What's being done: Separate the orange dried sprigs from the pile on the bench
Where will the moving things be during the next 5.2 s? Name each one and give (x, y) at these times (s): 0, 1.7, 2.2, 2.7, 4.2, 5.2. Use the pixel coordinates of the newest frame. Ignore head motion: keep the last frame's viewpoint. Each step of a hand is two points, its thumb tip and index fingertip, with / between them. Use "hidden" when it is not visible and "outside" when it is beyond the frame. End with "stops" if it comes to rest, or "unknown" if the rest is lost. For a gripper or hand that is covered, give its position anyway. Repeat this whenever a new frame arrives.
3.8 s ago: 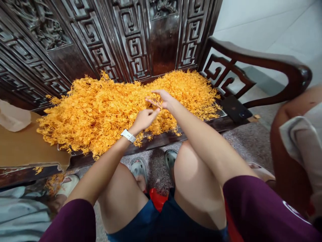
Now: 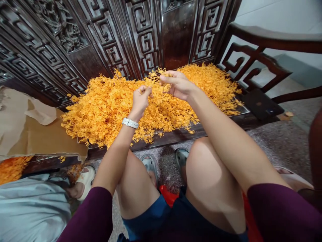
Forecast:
orange branching sprig: (156, 76) (147, 80) (139, 77) (131, 74) (141, 77) (157, 71)
left hand: (153, 83)/(149, 93) (146, 78)/(147, 81) unknown
right hand: (159, 74)/(164, 77) (148, 76)/(161, 87) (131, 74)/(145, 92) (181, 62)/(172, 77) (154, 68)/(151, 80) (163, 65)/(165, 79)

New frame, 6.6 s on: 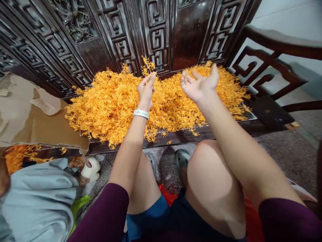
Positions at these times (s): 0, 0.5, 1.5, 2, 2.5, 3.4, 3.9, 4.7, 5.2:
orange branching sprig: (148, 67) (172, 75) (162, 83) (164, 87) (157, 85) (153, 85) (170, 90) (161, 87) (169, 75)
left hand: (154, 72)/(155, 72) (175, 84)/(174, 85) (161, 77)/(159, 83) (164, 83)/(161, 89) (164, 86)/(154, 92) (153, 83)/(153, 91) (174, 93)/(168, 99) (157, 78)/(161, 78) (165, 78)/(167, 74)
right hand: (193, 56)/(180, 67) (174, 71)/(178, 79) (164, 81)/(170, 87) (159, 92)/(169, 91) (182, 75)/(171, 100) (169, 111)/(173, 111) (171, 84)/(175, 84) (168, 86)/(172, 86) (162, 91)/(169, 81)

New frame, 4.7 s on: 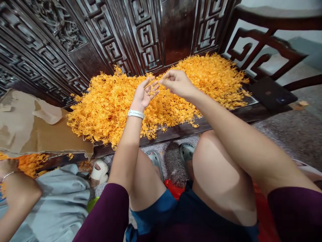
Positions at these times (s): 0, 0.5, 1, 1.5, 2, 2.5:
orange branching sprig: (153, 83) (159, 70) (161, 82) (163, 83) (170, 78) (150, 68)
left hand: (149, 75)/(154, 75) (156, 74)/(158, 70) (158, 79)/(155, 76) (163, 74)/(167, 85) (168, 79)/(163, 90) (151, 68)/(151, 78)
right hand: (160, 81)/(164, 81) (155, 86)/(161, 76) (156, 98)/(157, 82) (164, 81)/(167, 72) (164, 84)/(167, 74) (169, 84)/(168, 84)

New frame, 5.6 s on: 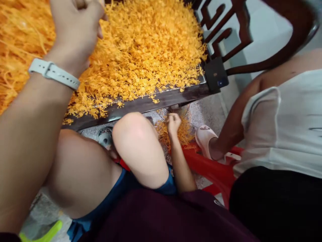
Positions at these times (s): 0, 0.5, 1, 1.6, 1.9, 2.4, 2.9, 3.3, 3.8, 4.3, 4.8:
orange branching sprig: hidden hidden hidden (118, 12) (122, 11) (131, 21) outside hidden hidden outside outside
right hand: (172, 113)/(171, 114) (152, 108)/(154, 107) (172, 115)/(173, 117) (155, 113)/(157, 113) (153, 112)/(155, 112) (162, 118)/(160, 123) (232, 3)/outside outside (87, 36)/(51, 19) (46, 80)/(29, 84) (20, 197)/(23, 201)

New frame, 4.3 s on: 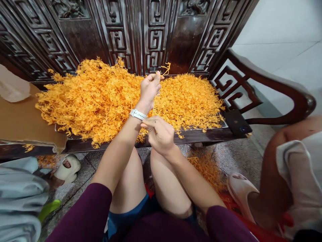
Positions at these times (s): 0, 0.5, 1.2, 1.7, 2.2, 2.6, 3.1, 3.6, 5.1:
orange branching sprig: (165, 70) (146, 71) (157, 70) (158, 73) (158, 75) (153, 75) (161, 80) (160, 103) (157, 108)
left hand: (161, 65)/(161, 77) (144, 62)/(148, 74) (155, 70)/(158, 79) (156, 74)/(158, 82) (156, 77)/(158, 83) (151, 75)/(152, 79) (159, 80)/(161, 86) (168, 85)/(167, 91) (170, 92)/(165, 98)
right hand: (143, 125)/(140, 126) (115, 175)/(111, 180) (159, 117)/(159, 107) (155, 119)/(157, 116) (150, 127)/(147, 116) (152, 154)/(148, 145) (178, 109)/(169, 108) (158, 117)/(160, 118) (154, 116)/(158, 115)

